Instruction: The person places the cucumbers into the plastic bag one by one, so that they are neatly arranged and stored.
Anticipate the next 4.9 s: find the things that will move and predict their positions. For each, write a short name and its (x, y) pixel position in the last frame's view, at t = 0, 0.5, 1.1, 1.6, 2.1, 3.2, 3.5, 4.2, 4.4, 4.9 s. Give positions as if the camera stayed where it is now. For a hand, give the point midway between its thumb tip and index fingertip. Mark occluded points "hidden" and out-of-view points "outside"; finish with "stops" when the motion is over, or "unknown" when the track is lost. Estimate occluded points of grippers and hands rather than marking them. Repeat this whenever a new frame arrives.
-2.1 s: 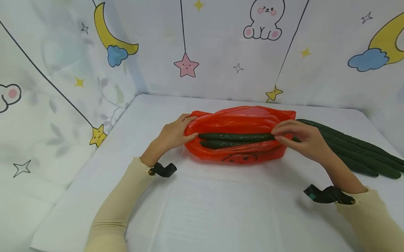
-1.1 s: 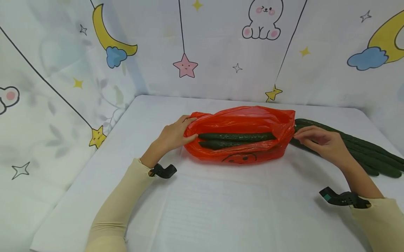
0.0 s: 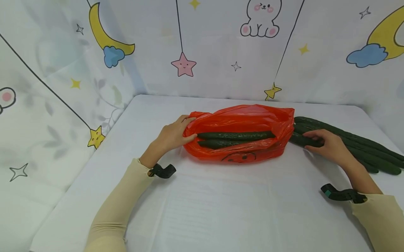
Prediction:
straight dark green cucumber: (335, 153) (334, 152) (335, 152) (335, 151) (337, 149) (339, 147) (338, 144) (336, 135) (333, 130) (326, 120)
right hand: (307, 142) (307, 143) (307, 143) (310, 140) (315, 138) (318, 136) (320, 133) (323, 126) (322, 123) (317, 114)

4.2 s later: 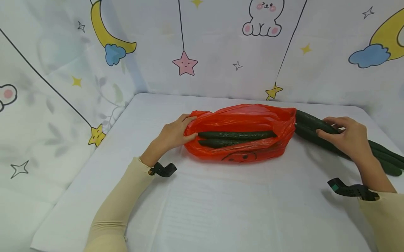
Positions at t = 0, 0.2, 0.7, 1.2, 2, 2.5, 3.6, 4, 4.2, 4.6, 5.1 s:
straight dark green cucumber: (338, 136) (335, 131) (329, 120) (321, 117) (298, 109) (280, 106) (244, 110) (238, 109) (233, 109) (226, 116) (225, 126)
right hand: (325, 127) (324, 123) (319, 114) (311, 110) (289, 102) (271, 100) (237, 108) (230, 108) (226, 109) (219, 117) (217, 126)

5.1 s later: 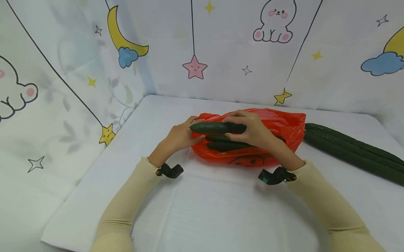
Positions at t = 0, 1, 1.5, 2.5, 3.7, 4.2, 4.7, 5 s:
straight dark green cucumber: (234, 129) (242, 129) stops
right hand: (226, 129) (235, 130) (234, 131) (234, 129) (242, 131) (244, 131) (253, 131) (259, 132)

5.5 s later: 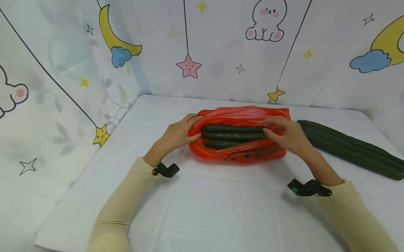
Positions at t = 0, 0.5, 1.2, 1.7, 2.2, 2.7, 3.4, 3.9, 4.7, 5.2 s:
right hand: (265, 128) (282, 127) (295, 127) (304, 129) (312, 133) (319, 139) (322, 142) (321, 142) (320, 139) (317, 137)

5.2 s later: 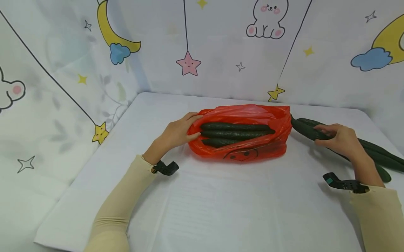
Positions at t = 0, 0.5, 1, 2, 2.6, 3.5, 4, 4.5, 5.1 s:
dark green cucumber with curved tip: (340, 148) (336, 144) (334, 138) (318, 128) (300, 120) (265, 101) (245, 98) (226, 101) (220, 107)
right hand: (317, 136) (315, 131) (317, 125) (305, 115) (291, 111) (266, 97) (246, 96) (227, 99) (220, 105)

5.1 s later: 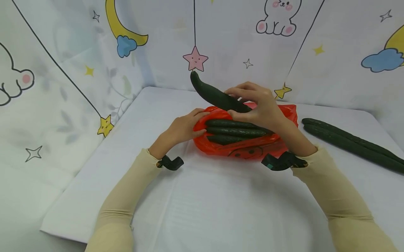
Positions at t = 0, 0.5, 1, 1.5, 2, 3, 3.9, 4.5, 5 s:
dark green cucumber with curved tip: (230, 104) (233, 110) (241, 113) (247, 118) (243, 124) stops
right hand: (230, 102) (231, 108) (236, 112) (242, 117) (238, 123) (238, 125) (253, 121) (287, 115) (311, 117)

